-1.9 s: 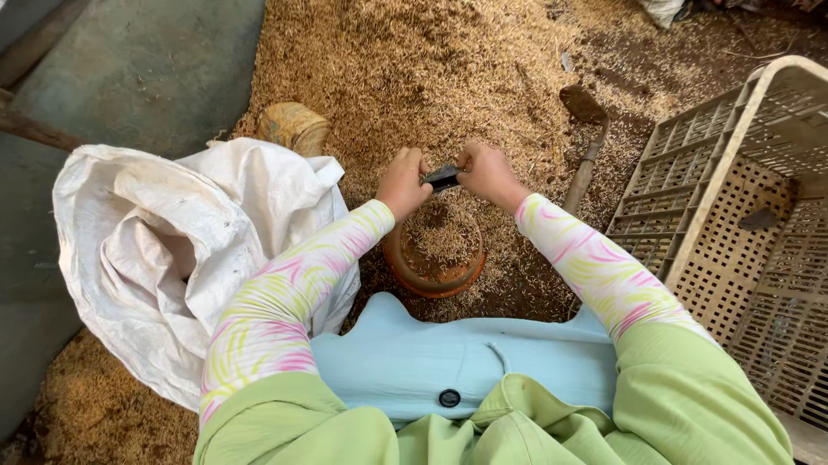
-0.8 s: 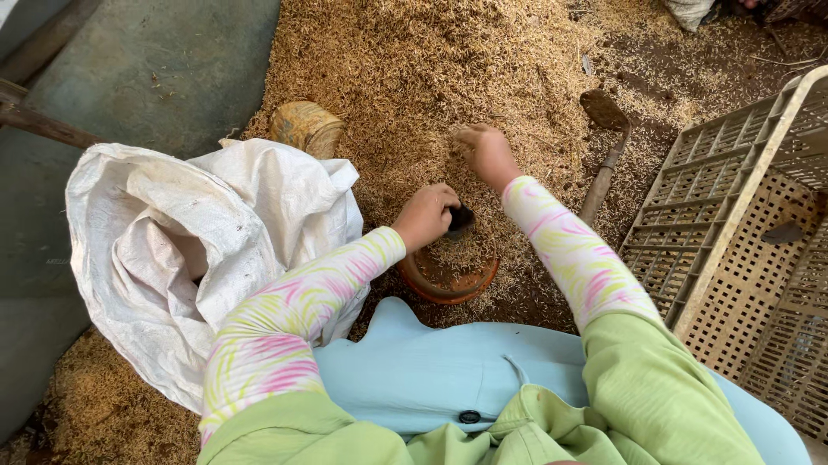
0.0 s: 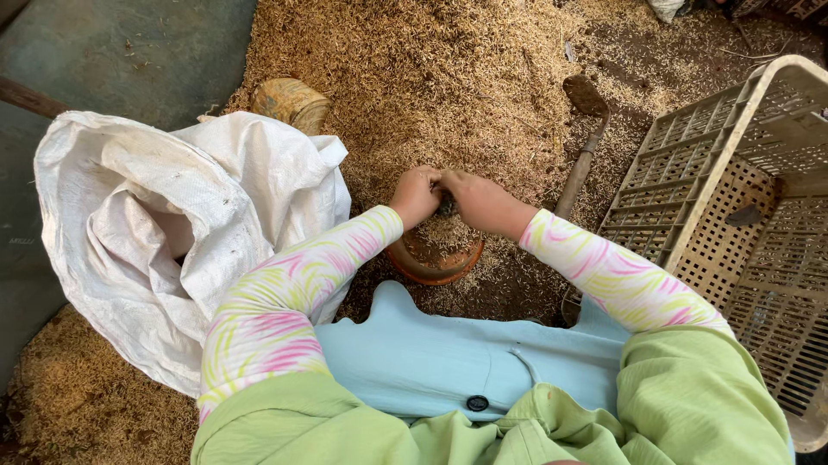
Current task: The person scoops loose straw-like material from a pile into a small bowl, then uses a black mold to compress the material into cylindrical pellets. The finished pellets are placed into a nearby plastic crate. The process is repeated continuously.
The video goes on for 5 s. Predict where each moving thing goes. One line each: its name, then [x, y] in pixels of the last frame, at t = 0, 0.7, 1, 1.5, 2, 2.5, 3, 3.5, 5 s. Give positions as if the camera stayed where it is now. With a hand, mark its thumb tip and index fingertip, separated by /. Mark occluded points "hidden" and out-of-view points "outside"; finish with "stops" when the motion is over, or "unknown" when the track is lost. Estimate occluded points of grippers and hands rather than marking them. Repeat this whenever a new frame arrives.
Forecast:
small black plastic planting bag: [444, 200] [440, 184] [444, 182] [440, 186] [439, 196] [444, 188] [445, 184] [434, 188] [442, 195]
left hand: [437, 191]/[444, 182] [427, 176]/[436, 170] [433, 180]/[443, 170] [430, 188]/[443, 178] [428, 187]/[435, 184] [432, 181]/[441, 173] [435, 181]/[440, 177] [429, 184]/[439, 174] [443, 195]/[440, 208]
right hand: [463, 199]/[447, 185] [453, 135]/[450, 114] [454, 156]/[447, 140] [462, 205]/[456, 204] [476, 134]/[464, 125] [463, 124]/[462, 113] [464, 146]/[460, 133] [452, 203]/[436, 190] [453, 181]/[444, 179]

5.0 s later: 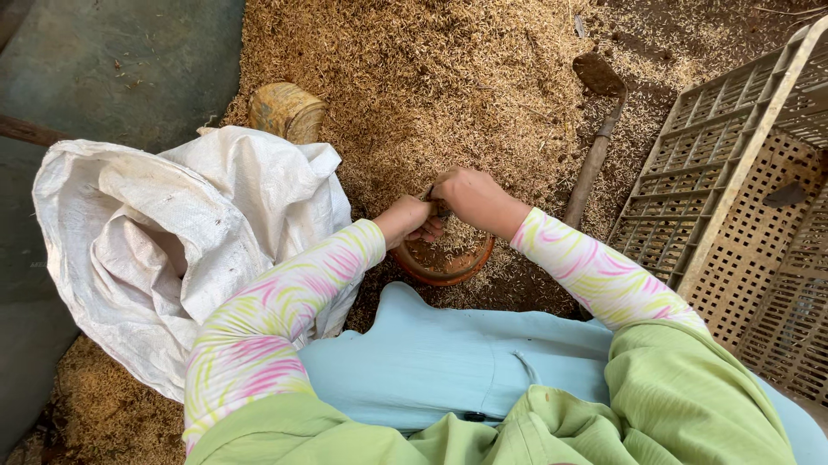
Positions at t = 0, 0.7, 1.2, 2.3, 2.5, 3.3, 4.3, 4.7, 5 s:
small black plastic planting bag: [437, 209] [440, 197] [441, 195] [431, 198] [439, 188] [437, 201] stops
left hand: [439, 207]/[437, 222] [436, 199]/[434, 214] [437, 200]/[428, 221] [435, 204]/[443, 215] [441, 201]/[449, 234] [429, 192]/[431, 210] [424, 180]/[416, 180] [425, 193]/[408, 194] [386, 181]/[378, 159]
right hand: [446, 195]/[437, 194] [445, 179]/[443, 167] [459, 173]/[451, 146] [440, 195]/[435, 195] [467, 155]/[458, 153] [444, 191]/[436, 182] [463, 165]/[461, 151] [458, 160]/[456, 157] [444, 181]/[434, 174]

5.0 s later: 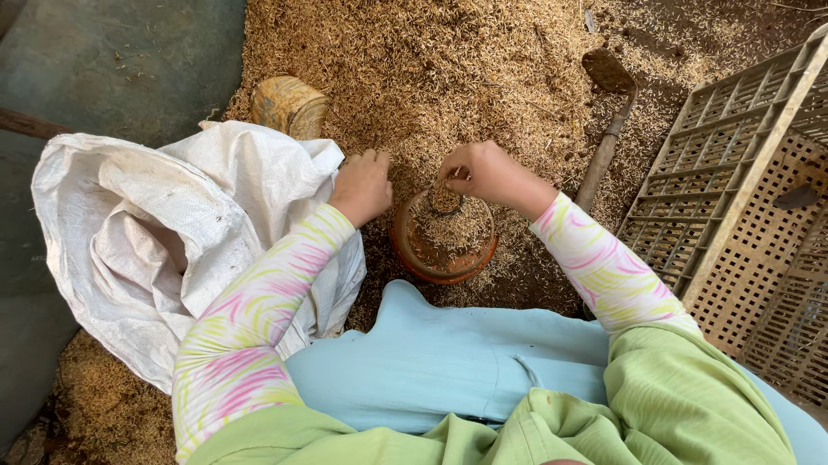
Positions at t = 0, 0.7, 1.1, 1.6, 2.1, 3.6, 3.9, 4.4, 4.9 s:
small black plastic planting bag: [445, 199] [434, 206] [445, 197] [444, 191] [439, 207] [442, 195] [434, 199] [437, 192] [431, 180]
left hand: [391, 182]/[383, 160] [432, 203]/[436, 219] [438, 203]/[438, 229] [433, 199]/[438, 219] [435, 200]/[442, 215] [433, 186]/[427, 204] [429, 190]/[425, 199] [430, 184]/[412, 197] [422, 177]/[408, 190]
right hand: [452, 183]/[442, 176] [446, 212]/[439, 206] [468, 137]/[461, 132] [468, 162]/[462, 158] [450, 207]/[439, 198] [451, 173]/[438, 165] [446, 204]/[437, 194] [429, 100]/[421, 95] [428, 72]/[427, 65]

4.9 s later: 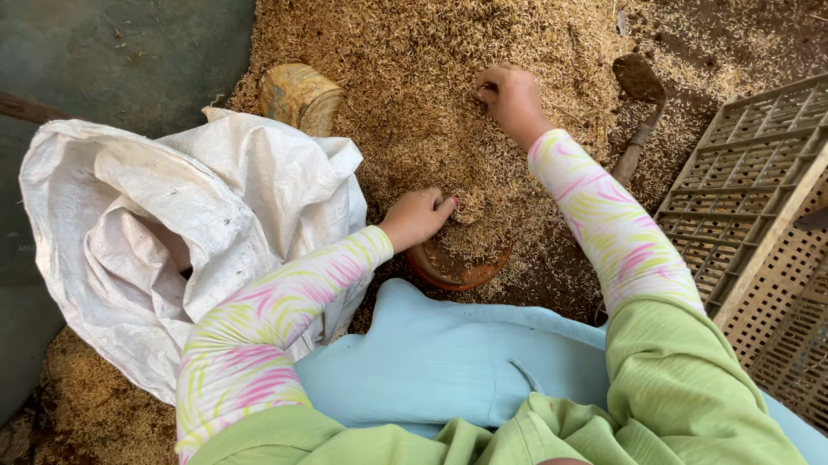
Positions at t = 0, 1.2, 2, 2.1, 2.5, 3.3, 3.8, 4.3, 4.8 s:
small black plastic planting bag: [467, 207] [471, 218] [467, 226] [465, 221] [478, 221] [601, 223] outside [751, 439] [761, 439]
left hand: [456, 201]/[437, 212] [457, 220]/[464, 233] [456, 216]/[461, 231] [456, 217]/[462, 232] [465, 209]/[452, 193] [566, 181]/[572, 187] [541, 317]/[540, 304] [481, 294]/[485, 285] [505, 315]/[485, 315]
right hand: [471, 86]/[471, 78] [477, 216]/[465, 204] [486, 230]/[469, 218] [483, 231]/[466, 218] [493, 210]/[488, 190] [624, 201]/[616, 208] outside [748, 428]/[734, 414] [764, 432]/[764, 395]

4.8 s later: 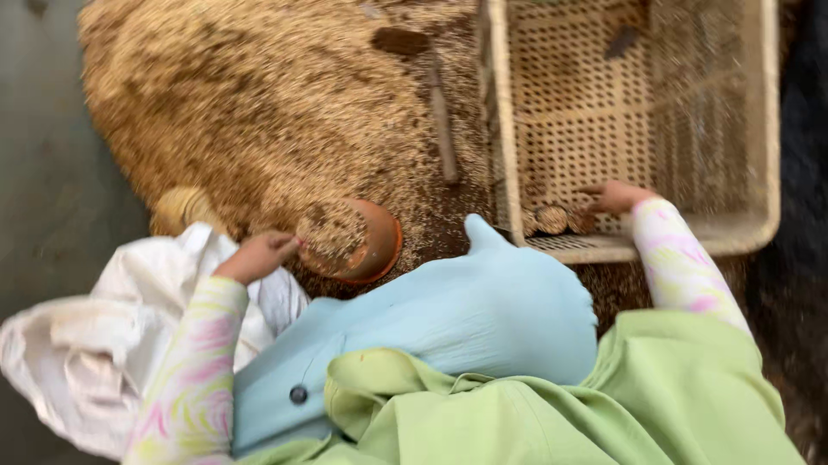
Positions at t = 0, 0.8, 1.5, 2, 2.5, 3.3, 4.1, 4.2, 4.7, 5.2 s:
small black plastic planting bag: hidden hidden hidden hidden [178, 386] [109, 458] [225, 226] [230, 219] [239, 182] [271, 175]
folded black plastic bag: hidden hidden hidden hidden hidden hidden hidden [225, 250] [215, 229] [215, 229]
crumpled black plastic bag: hidden hidden hidden hidden hidden hidden [237, 253] [266, 267] stops
white woven sack: [136, 336] [169, 337] [182, 343] [166, 357] [170, 357] [163, 377] [172, 361] stops
left hand: [299, 244]/[302, 254] [253, 311]/[250, 280] [116, 387]/[110, 377] [196, 330]/[185, 316] [197, 332]/[192, 325] [79, 455]/[85, 445] [210, 207]/[210, 191] [218, 203]/[200, 177] [255, 192]/[256, 180] [251, 179]/[252, 179]
right hand: [572, 213]/[571, 186] [586, 202]/[588, 195] [535, 220]/[539, 212] [536, 237]/[542, 230] [530, 242]/[535, 237] [528, 245]/[532, 238] [306, 214]/[312, 206] [307, 210]/[311, 205] [242, 176]/[237, 169] [283, 150]/[279, 146]

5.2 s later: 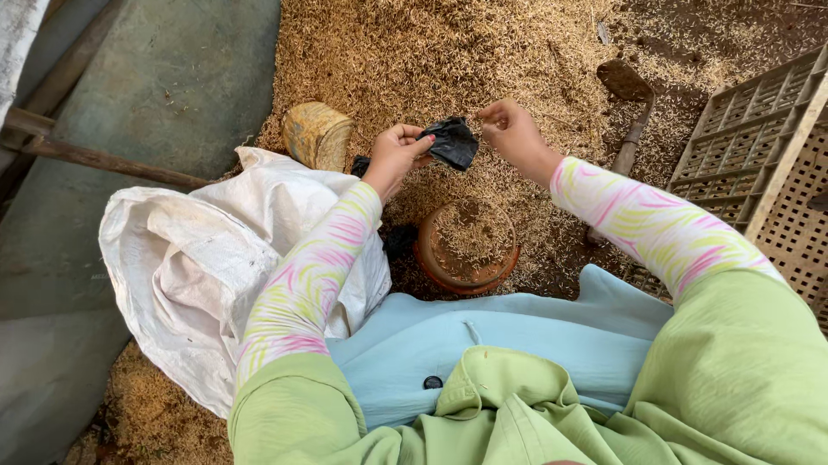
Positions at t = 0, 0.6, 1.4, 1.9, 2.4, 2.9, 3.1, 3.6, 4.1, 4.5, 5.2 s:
small black plastic planting bag: [450, 142] [470, 146] [472, 164] [463, 159] [467, 148] [466, 145] [463, 146] [462, 153] [462, 152] [453, 156] [453, 154]
left hand: [430, 135]/[427, 135] [461, 134]/[451, 135] [462, 164]/[452, 141] [447, 159]/[452, 144] [455, 153]/[466, 148] [455, 143]/[460, 137] [455, 144]/[456, 137] [448, 154]/[461, 139] [445, 150]/[461, 134] [442, 150]/[449, 141] [435, 154]/[444, 152]
right hand: [485, 125]/[481, 119] [476, 155]/[476, 149] [485, 165]/[486, 151] [466, 91]/[463, 84] [476, 110]/[468, 84] [463, 108]/[462, 108] [473, 134]/[467, 101] [495, 120]/[480, 120] [488, 122]/[479, 87] [459, 149]/[459, 136] [454, 115]/[450, 110]

